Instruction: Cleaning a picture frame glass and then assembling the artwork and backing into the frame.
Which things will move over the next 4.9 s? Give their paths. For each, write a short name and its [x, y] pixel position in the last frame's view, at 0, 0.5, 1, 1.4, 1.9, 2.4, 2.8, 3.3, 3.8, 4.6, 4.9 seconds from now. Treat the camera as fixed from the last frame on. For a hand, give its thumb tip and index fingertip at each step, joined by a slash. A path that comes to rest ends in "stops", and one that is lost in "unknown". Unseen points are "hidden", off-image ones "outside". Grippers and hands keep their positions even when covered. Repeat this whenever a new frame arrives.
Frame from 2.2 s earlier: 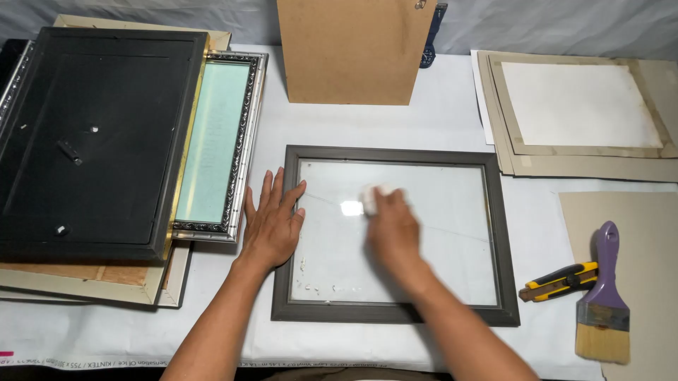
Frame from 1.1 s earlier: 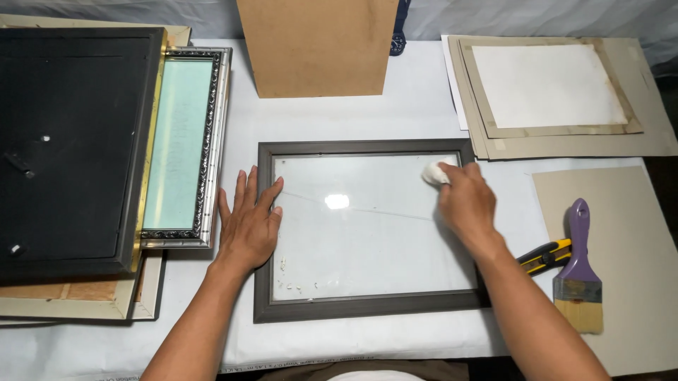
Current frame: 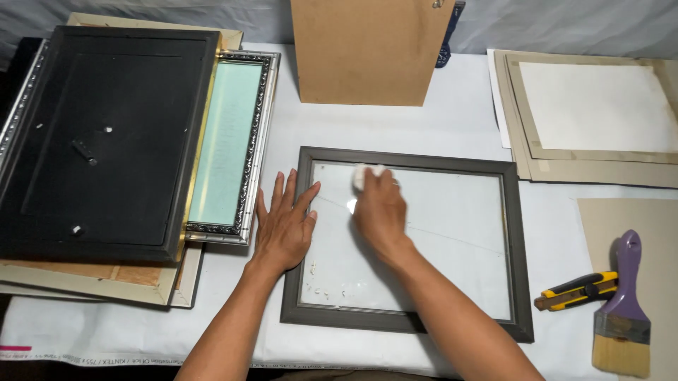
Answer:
white cleaning cloth: [366, 176] [311, 270] [378, 259] [374, 259] [379, 252] [365, 245] [374, 221] [357, 235] [392, 250] [331, 168] [362, 171]
left hand: [312, 212]/[316, 186] [295, 202]/[290, 176] [364, 250]/[365, 228] [374, 250]/[368, 233] [362, 241]/[365, 222] [360, 248]/[345, 223] [356, 253]/[379, 242] [371, 256]/[346, 231] [388, 284]/[385, 243] [337, 200]/[333, 166] [370, 203]/[363, 169]
right hand: [367, 198]/[367, 175] [326, 276]/[309, 266] [382, 246]/[379, 232] [383, 253]/[386, 241] [428, 226]/[382, 231] [391, 236]/[387, 236] [377, 251]/[371, 221] [350, 271]/[361, 222] [382, 236]/[375, 230] [512, 201]/[515, 192] [510, 201]/[511, 189]

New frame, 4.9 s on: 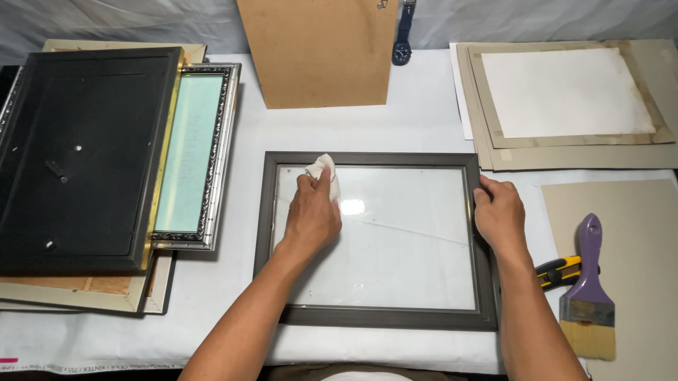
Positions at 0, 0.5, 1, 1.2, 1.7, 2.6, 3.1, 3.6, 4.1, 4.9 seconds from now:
white cleaning cloth: [324, 174] [348, 188] [434, 175] [461, 169] [472, 292] [427, 265] [446, 238] [298, 185] [266, 278] [287, 234]
left hand: [333, 204]/[326, 172] [361, 210]/[340, 180] [434, 209]/[435, 176] [449, 201]/[460, 176] [444, 304]/[464, 306] [310, 332]/[261, 268] [312, 333]/[254, 269] [312, 335]/[246, 271] stops
right hand: [480, 193]/[482, 181] [475, 194]/[483, 180] [474, 193]/[478, 179] [470, 195]/[479, 179] [470, 193]/[479, 178] [425, 277]/[433, 251] [447, 253]/[456, 226] [313, 196]/[303, 168] [290, 289]/[264, 272] [300, 243]/[285, 229]

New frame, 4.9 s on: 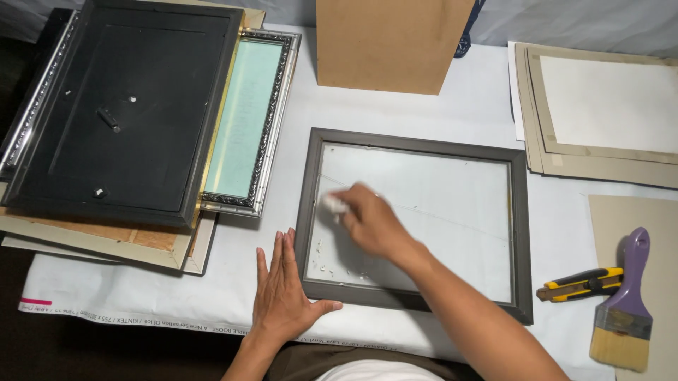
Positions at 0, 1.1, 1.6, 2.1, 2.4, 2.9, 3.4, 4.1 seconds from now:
white cleaning cloth: [334, 204] [535, 217] [448, 286] [499, 240] [331, 271] [325, 219] [327, 148] [444, 166]
right hand: [346, 215]/[331, 200] [544, 225]/[530, 207] [457, 297]/[451, 281] [505, 248]/[506, 225] [338, 268]/[319, 250] [345, 226]/[320, 211] [341, 159]/[329, 141] [457, 173]/[448, 160]

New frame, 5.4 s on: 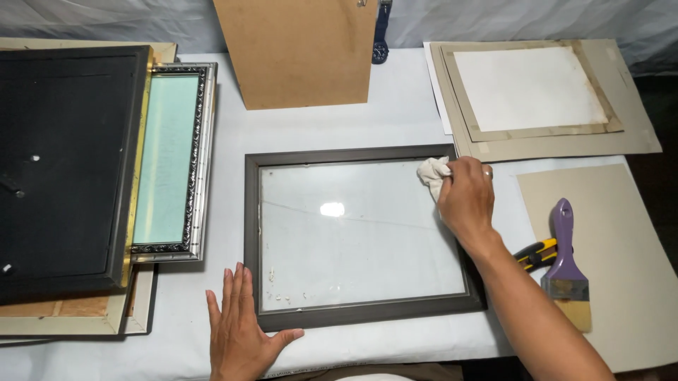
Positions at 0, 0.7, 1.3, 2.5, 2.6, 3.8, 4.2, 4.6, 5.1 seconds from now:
white cleaning cloth: [433, 176] [293, 268] [352, 195] [252, 262] [222, 288] [417, 229] [290, 260] [255, 252] [212, 303]
left hand: [305, 332]/[244, 273] [303, 332]/[244, 272] [308, 331]/[248, 270] [308, 331]/[249, 269] [299, 325]/[258, 272] [305, 330]/[241, 268] [304, 331]/[239, 270] [294, 330]/[226, 272] [209, 319]/[191, 292]
right hand: [450, 180]/[449, 169] [302, 263]/[293, 255] [359, 206]/[356, 182] [262, 279]/[255, 258] [230, 292]/[220, 275] [420, 242]/[427, 201] [310, 284]/[293, 250] [275, 280]/[254, 252] [282, 363]/[257, 321]

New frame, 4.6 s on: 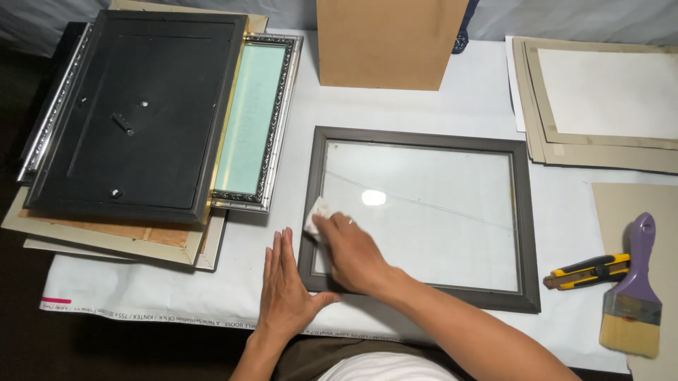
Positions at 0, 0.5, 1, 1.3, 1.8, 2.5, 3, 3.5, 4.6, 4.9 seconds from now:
white cleaning cloth: [317, 218] [272, 259] [321, 133] [284, 273] [339, 264] [602, 368] [520, 182] [543, 256] [482, 148] [444, 153]
left hand: [340, 301]/[287, 233] [268, 273]/[256, 245] [313, 149]/[313, 129] [277, 294]/[278, 267] [321, 300]/[330, 276] [318, 271]/[308, 239] [346, 303]/[302, 237] stops
right hand: [332, 247]/[317, 217] [331, 324]/[314, 280] [341, 300]/[342, 265] [344, 297]/[344, 263] [352, 285]/[344, 248] outside/[615, 368] [548, 200]/[523, 180] [549, 273]/[555, 249] [493, 149]/[491, 165] [455, 148]/[453, 149]

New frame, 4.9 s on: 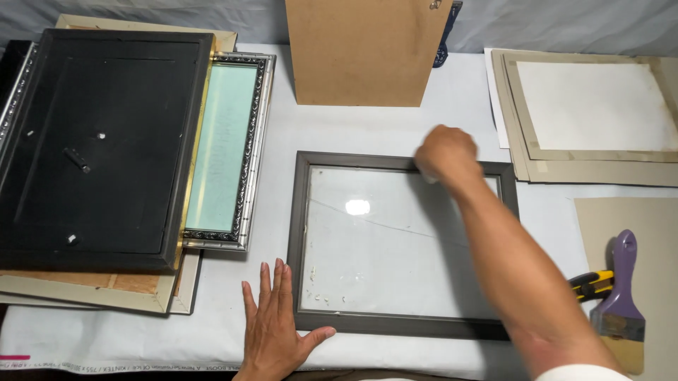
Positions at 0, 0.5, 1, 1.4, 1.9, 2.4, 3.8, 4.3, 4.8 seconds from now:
white cleaning cloth: [426, 169] [470, 132] [477, 145] [481, 168] [362, 153] [486, 170] [312, 263] [316, 187] [482, 210]
right hand: [437, 164]/[435, 165] [478, 131]/[483, 134] [440, 152]/[442, 158] [489, 168]/[483, 157] [374, 146]/[367, 139] [510, 173]/[488, 152] [341, 287]/[321, 263] [336, 197]/[323, 179] [504, 220]/[495, 208]

